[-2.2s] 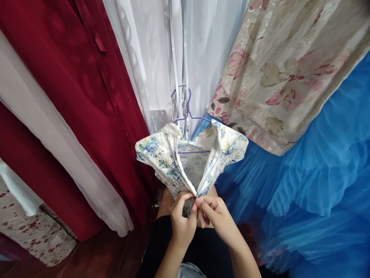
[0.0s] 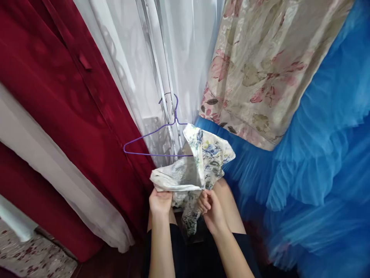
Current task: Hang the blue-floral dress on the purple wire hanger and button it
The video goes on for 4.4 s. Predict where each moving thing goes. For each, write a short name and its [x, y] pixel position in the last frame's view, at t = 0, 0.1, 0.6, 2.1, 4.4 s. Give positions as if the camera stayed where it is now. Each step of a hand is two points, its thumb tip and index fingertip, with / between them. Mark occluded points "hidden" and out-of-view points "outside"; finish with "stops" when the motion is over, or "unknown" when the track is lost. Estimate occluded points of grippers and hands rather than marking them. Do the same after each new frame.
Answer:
blue-floral dress: [197, 174] [200, 180] [214, 177] [201, 204] [185, 181]
right hand: [205, 188]/[206, 198] [221, 189]/[221, 195] [207, 195]/[207, 187] [234, 200]/[243, 196] [222, 141]/[212, 150]

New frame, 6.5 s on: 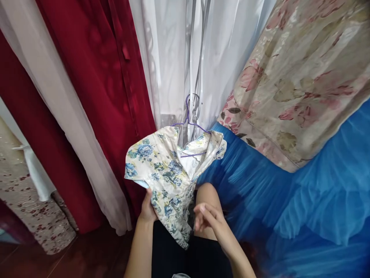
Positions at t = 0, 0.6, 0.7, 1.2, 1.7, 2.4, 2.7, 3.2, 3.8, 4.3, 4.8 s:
blue-floral dress: hidden [174, 181] [179, 176] [178, 171] [178, 173] [186, 178] [185, 182] [175, 167] [193, 186] [218, 205] [223, 242]
right hand: [201, 204]/[195, 213] [188, 195]/[187, 208] [184, 195]/[184, 208] [185, 192]/[184, 208] [183, 190]/[179, 204] [182, 137]/[174, 146] [183, 141]/[179, 156] [172, 175]/[176, 190] [206, 202]/[207, 217] [209, 216]/[193, 206] outside/[258, 268]

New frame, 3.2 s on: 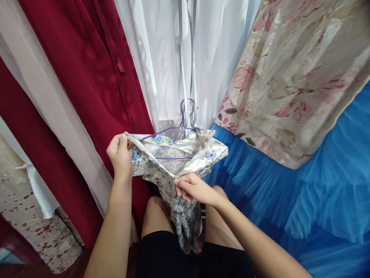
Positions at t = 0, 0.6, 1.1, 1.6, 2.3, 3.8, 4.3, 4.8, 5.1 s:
blue-floral dress: [176, 174] [197, 192] [224, 210] [233, 249] [204, 181] [190, 181] [194, 183] [134, 234] [182, 192]
purple wire hanger: [182, 134] [182, 134] [182, 134] [182, 134] [182, 134] [183, 134] [164, 128] [145, 160] [211, 139]
left hand: [125, 135]/[129, 139] [164, 186]/[167, 186] [215, 204]/[220, 206] outside [179, 191]/[170, 200] [159, 132]/[156, 135] [159, 129]/[154, 140] [190, 131]/[194, 144] unknown
right hand: [174, 182]/[179, 198] [212, 208]/[214, 223] [216, 222]/[199, 213] outside/[271, 276] unknown

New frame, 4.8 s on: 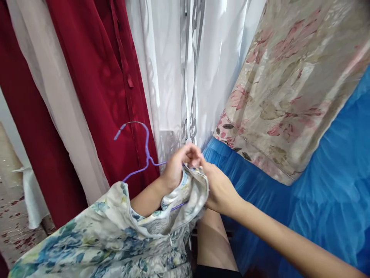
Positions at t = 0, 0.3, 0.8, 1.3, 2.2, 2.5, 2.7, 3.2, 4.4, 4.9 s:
blue-floral dress: [133, 243] [181, 203] [180, 201] [182, 198] [185, 202] [188, 198] [191, 194] [195, 190] [194, 198] [203, 179]
purple wire hanger: [150, 168] [211, 152] [197, 153] [197, 150] stops
right hand: [197, 190]/[200, 155] [234, 182]/[237, 163] [232, 178]/[231, 154] [198, 203]/[200, 222] [201, 212]/[207, 230] [204, 213]/[203, 228] [201, 210]/[202, 225] [199, 212]/[193, 228] [198, 165]/[197, 176] [190, 189]/[192, 200]

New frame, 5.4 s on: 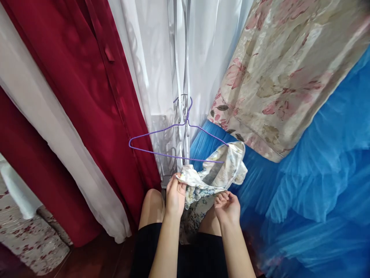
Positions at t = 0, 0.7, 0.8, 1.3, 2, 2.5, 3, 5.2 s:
blue-floral dress: [209, 181] [207, 226] [213, 231] [209, 215] [188, 174] [193, 176] [189, 178] hidden
purple wire hanger: [186, 141] [186, 141] [186, 141] [186, 141] [193, 133] [187, 130] [187, 128] [178, 132]
left hand: [178, 174]/[179, 175] [202, 212]/[207, 221] [204, 222]/[206, 229] [153, 196]/[159, 195] [167, 140]/[169, 133] [155, 136]/[156, 133] [154, 134]/[151, 143] unknown
right hand: [227, 190]/[229, 196] [226, 249]/[218, 246] [238, 249]/[226, 244] [233, 201]/[228, 201] [219, 157]/[216, 138] [234, 149]/[230, 154] unknown

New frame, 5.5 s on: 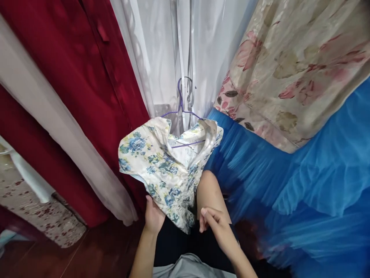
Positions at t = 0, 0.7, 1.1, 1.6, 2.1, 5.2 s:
blue-floral dress: [168, 174] [168, 172] [170, 173] [178, 162] [176, 160] [218, 184]
left hand: [168, 189]/[173, 183] [160, 195]/[156, 184] [174, 196]/[172, 187] [188, 189]/[183, 179] [184, 193]/[185, 190] unknown
right hand: [201, 208]/[200, 226] [191, 178]/[189, 190] [199, 179]/[200, 188] [185, 185]/[188, 194] [184, 153]/[186, 164] [240, 145]/[245, 149]

